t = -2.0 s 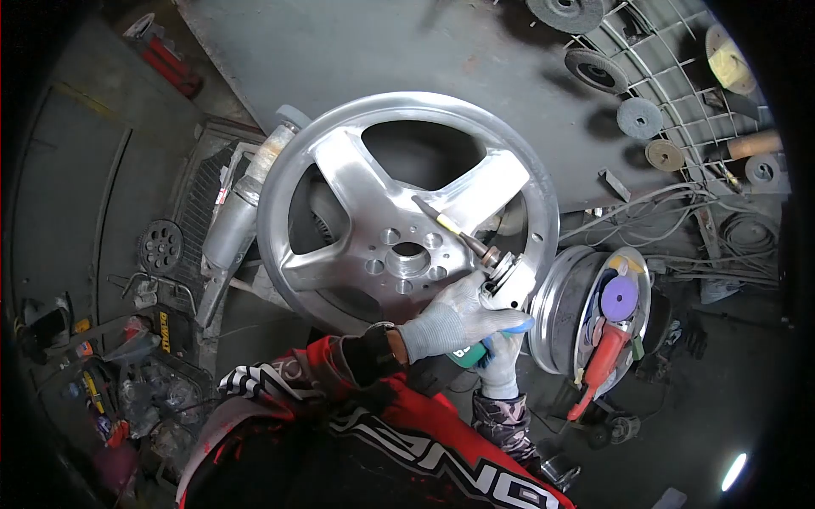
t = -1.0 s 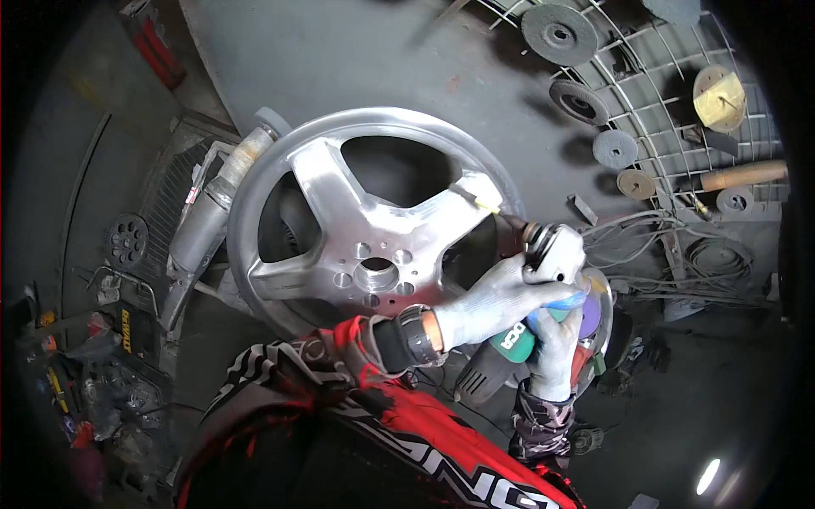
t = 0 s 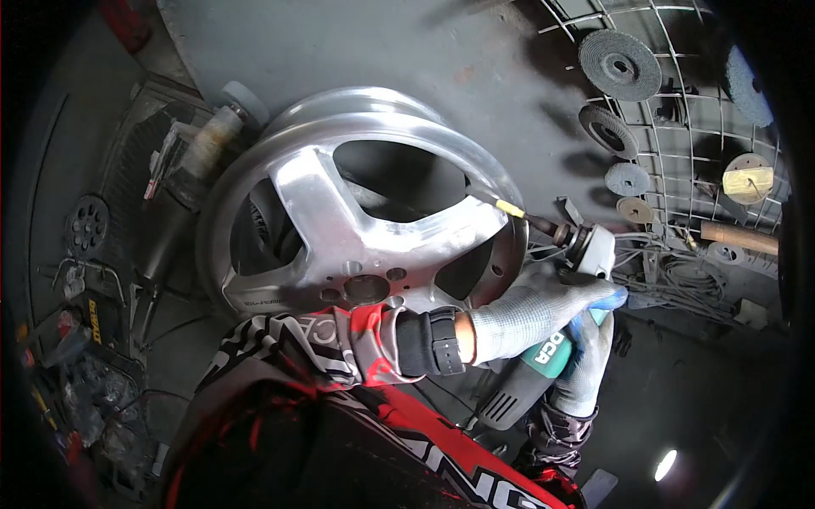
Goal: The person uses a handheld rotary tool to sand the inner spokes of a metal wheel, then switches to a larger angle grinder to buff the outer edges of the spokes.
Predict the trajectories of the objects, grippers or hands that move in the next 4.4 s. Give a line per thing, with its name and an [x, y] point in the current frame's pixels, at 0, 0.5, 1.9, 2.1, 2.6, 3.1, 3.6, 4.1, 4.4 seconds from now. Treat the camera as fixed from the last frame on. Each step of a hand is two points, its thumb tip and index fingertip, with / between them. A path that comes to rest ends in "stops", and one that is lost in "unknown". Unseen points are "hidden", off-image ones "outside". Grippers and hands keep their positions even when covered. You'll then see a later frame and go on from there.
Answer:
green angle grinder with sanding spindle: [585, 277] [574, 287] [547, 297] [549, 298] [554, 302] [559, 304] [588, 301] [593, 285] [587, 284]
left hand: [612, 294]/[604, 291] [602, 295]/[594, 291] [561, 321]/[550, 289] [563, 321]/[551, 289] [577, 329]/[563, 279] [577, 336]/[566, 282] [606, 322]/[588, 298] [614, 301]/[600, 290] [611, 300]/[594, 289]
right hand: [576, 309]/[589, 278] [566, 319]/[578, 289] [520, 334]/[565, 296] [522, 336]/[564, 295] [535, 340]/[571, 299] [536, 342]/[574, 302] [572, 332]/[594, 299] [580, 317]/[593, 286] [568, 318]/[585, 285]

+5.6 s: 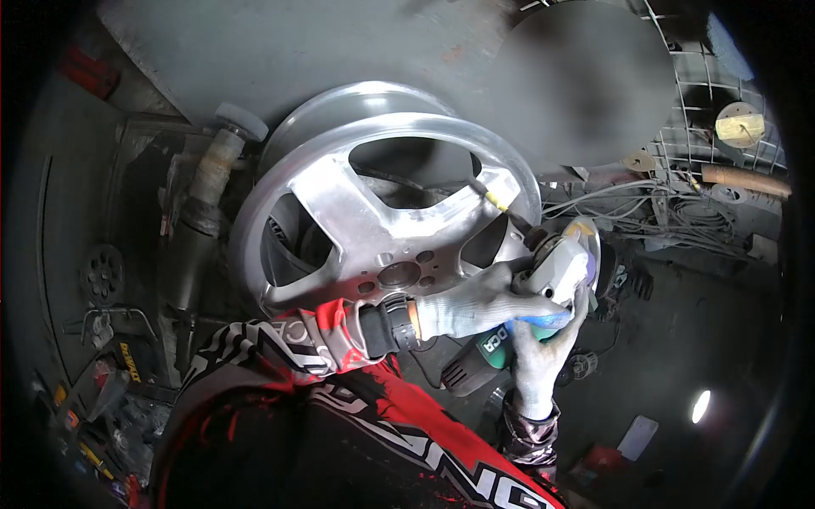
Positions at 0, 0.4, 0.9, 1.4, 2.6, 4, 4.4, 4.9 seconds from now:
green angle grinder with sanding spindle: [548, 284] [504, 309] [549, 283] [502, 310] [510, 310] [557, 283] [550, 294] [544, 295]
left hand: [557, 313]/[556, 285] [504, 341]/[512, 302] [553, 313]/[562, 285] [504, 340]/[512, 295] [524, 336]/[523, 301] [572, 310]/[565, 281] [569, 320]/[567, 288] [561, 318]/[564, 297]
right hand: [505, 315]/[576, 275] [460, 343]/[532, 291] [506, 314]/[576, 276] [460, 345]/[529, 291] [477, 346]/[527, 296] [547, 310]/[555, 281] [523, 320]/[555, 286] [524, 325]/[558, 282]

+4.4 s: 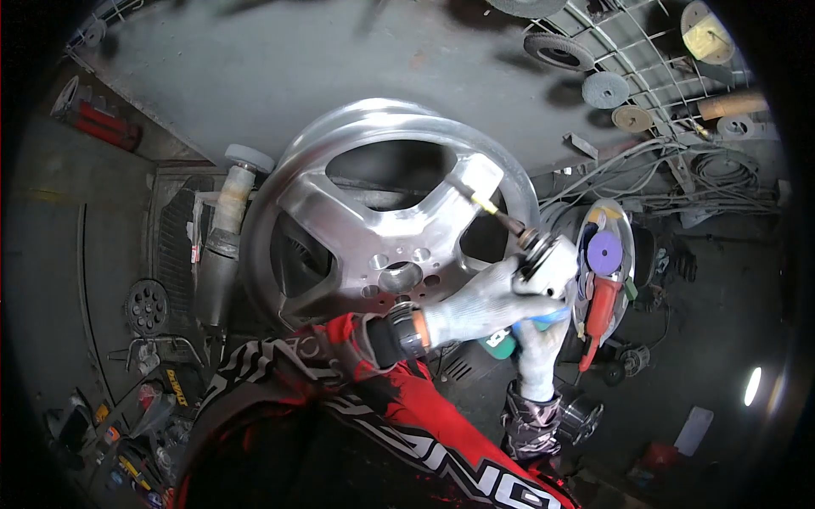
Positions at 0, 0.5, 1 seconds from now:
green angle grinder with sanding spindle: [541, 280] [528, 281] [511, 290]
left hand: [555, 307]/[558, 272] [541, 304]/[551, 281] [514, 322]/[528, 285]
right hand: [515, 312]/[556, 273] [508, 317]/[553, 267] [475, 326]/[542, 277]

